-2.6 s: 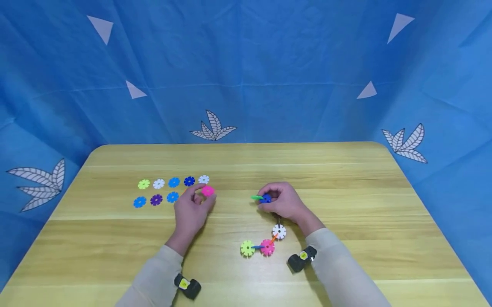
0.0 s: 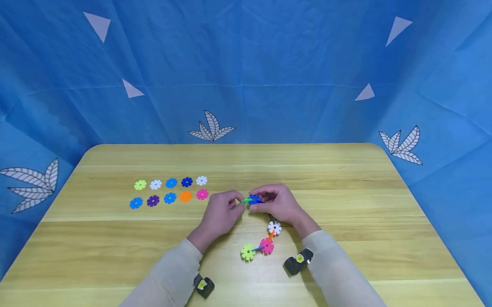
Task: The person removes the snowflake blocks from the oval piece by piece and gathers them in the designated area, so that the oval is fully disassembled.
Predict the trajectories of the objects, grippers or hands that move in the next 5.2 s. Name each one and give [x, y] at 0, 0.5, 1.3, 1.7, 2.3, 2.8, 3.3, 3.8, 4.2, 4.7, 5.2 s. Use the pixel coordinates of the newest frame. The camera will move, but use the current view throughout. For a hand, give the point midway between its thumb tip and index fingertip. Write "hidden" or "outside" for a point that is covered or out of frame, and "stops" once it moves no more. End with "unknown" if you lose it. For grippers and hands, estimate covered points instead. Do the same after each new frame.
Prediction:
green snowflake block: [246, 200] [229, 197] [194, 197] [171, 202] [144, 210] [130, 214] [131, 215] [132, 218] stops
multicolored chain of snowflake blocks: [271, 237] [273, 235] [271, 236] [271, 237] [271, 236] [271, 236] [271, 236] [272, 235] [280, 225] stops
left hand: [247, 203] [233, 201] [195, 201] [172, 205] [146, 212] [131, 217] [132, 217] [133, 215] [148, 201] [190, 193] [236, 199]

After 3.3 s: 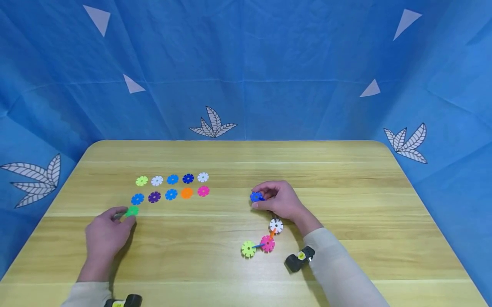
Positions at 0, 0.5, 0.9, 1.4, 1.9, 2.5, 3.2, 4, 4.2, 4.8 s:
dark blue snowflake block: [256, 197] [254, 197] [251, 195] [247, 198] [248, 198] [249, 198] [247, 201] [246, 204] [246, 204] [238, 206]
multicolored chain of snowflake blocks: [272, 235] [274, 233] [281, 224] stops
left hand: [133, 213] [134, 212] [149, 198] [191, 190] [237, 197] [254, 199] [254, 201] [252, 204] [252, 204] [244, 206]

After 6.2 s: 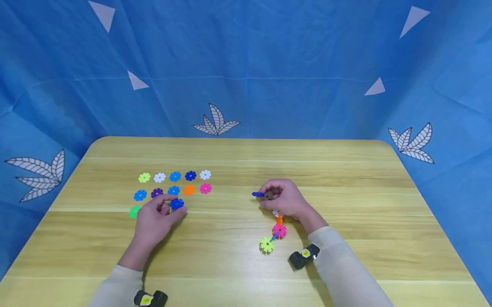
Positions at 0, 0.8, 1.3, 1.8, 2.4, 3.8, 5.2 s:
dark blue snowflake block: [177, 204] [153, 208] stops
dark blue snowflake block: [258, 194] [258, 195] [258, 195] [256, 194] [255, 195] [253, 194] [213, 195]
left hand: [185, 203] [161, 205] [159, 207] [166, 200] [216, 191] [253, 196] [216, 199]

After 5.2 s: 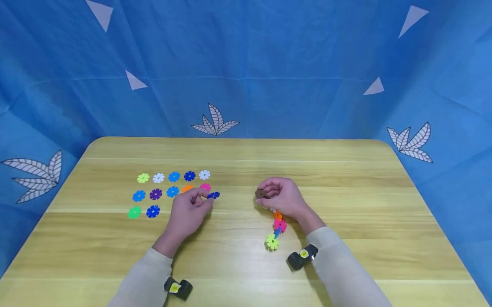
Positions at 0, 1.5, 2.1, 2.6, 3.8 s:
dark blue snowflake block: [213, 195] [169, 205] stops
left hand: [215, 199] [171, 208] [175, 207] [177, 202] [231, 191]

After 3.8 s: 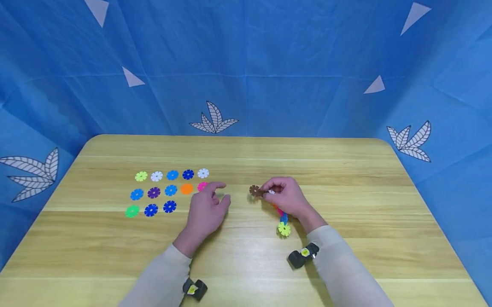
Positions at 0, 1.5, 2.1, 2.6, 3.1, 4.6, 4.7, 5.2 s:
brown snowflake block: [254, 191] [252, 196] [231, 199] [205, 204] [188, 205] stops
brown snowflake block: [263, 192] [262, 196] [261, 191] [256, 189] [255, 189] [250, 192] stops
left hand: [230, 190] [259, 196] [238, 198] [212, 202] [196, 203] [190, 200] [191, 198] [222, 197]

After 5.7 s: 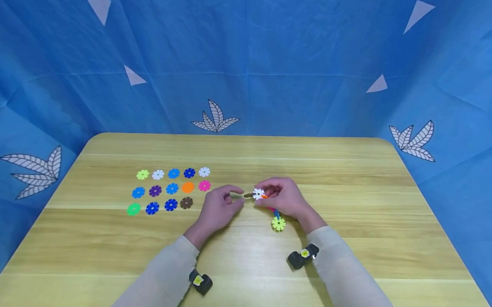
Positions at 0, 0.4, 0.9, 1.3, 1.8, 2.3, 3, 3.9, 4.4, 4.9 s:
brown snowflake block: [249, 195] [249, 195] [248, 197] [249, 198] [249, 198] [243, 197] [219, 200] [205, 201] stops
multicolored chain of snowflake blocks: [274, 210] [273, 210] [274, 210] [273, 211] [273, 211] [273, 209] [273, 209] [272, 209] [267, 198] [263, 196]
left hand: [247, 197] [252, 198] [251, 200] [250, 200] [250, 200] [245, 200] [223, 202] [207, 201] [207, 199] [214, 200]

